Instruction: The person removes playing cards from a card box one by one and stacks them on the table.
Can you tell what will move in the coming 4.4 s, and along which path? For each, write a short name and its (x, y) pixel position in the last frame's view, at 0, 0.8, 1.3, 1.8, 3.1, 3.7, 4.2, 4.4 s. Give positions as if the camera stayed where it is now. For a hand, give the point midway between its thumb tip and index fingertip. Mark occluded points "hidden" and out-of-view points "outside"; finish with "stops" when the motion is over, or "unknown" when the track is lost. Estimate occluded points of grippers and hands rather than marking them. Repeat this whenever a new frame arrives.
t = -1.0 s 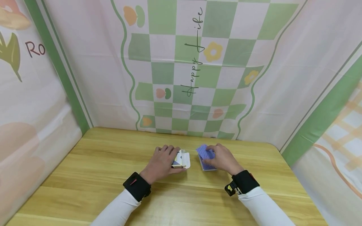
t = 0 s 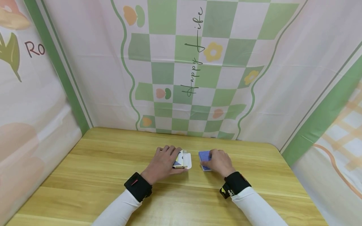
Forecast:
right hand: (212, 161) (212, 162) (212, 162) (212, 163) (195, 161) (198, 160) (203, 159) (201, 156)

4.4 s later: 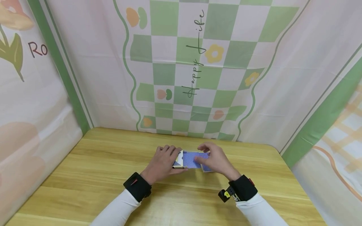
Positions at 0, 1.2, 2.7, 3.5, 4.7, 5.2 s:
blue-backed playing card: (192, 160) (200, 158) (204, 157) (205, 158) hidden hidden
right hand: (202, 156) (205, 162) (211, 163) (211, 163) (193, 160) (195, 162)

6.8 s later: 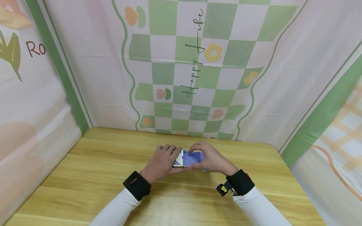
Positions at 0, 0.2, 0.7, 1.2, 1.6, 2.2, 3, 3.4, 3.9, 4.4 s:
blue-backed playing card: (193, 159) (192, 159) (193, 160) (201, 154) (206, 156) stops
right hand: (195, 161) (194, 164) (198, 165) (207, 157) (213, 159) (211, 161) (211, 161) (211, 161) (211, 161) (211, 158)

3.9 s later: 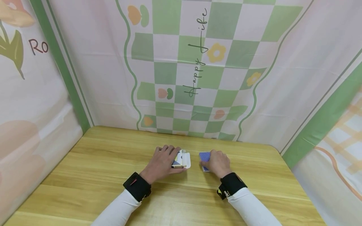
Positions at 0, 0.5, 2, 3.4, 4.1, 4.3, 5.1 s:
blue-backed playing card: hidden hidden hidden (194, 160) (197, 161) (202, 156) (206, 158)
right hand: (213, 162) (212, 158) (195, 160) (196, 163) (202, 164) (207, 158) (213, 161)

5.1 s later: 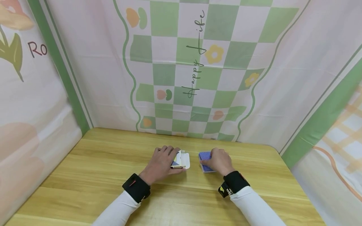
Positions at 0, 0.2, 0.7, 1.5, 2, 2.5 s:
white playing card box: (179, 160) (178, 160) (178, 160) (179, 158) (177, 150) (171, 147)
left hand: (188, 161) (187, 161) (187, 160) (188, 158) (183, 148) (174, 148)

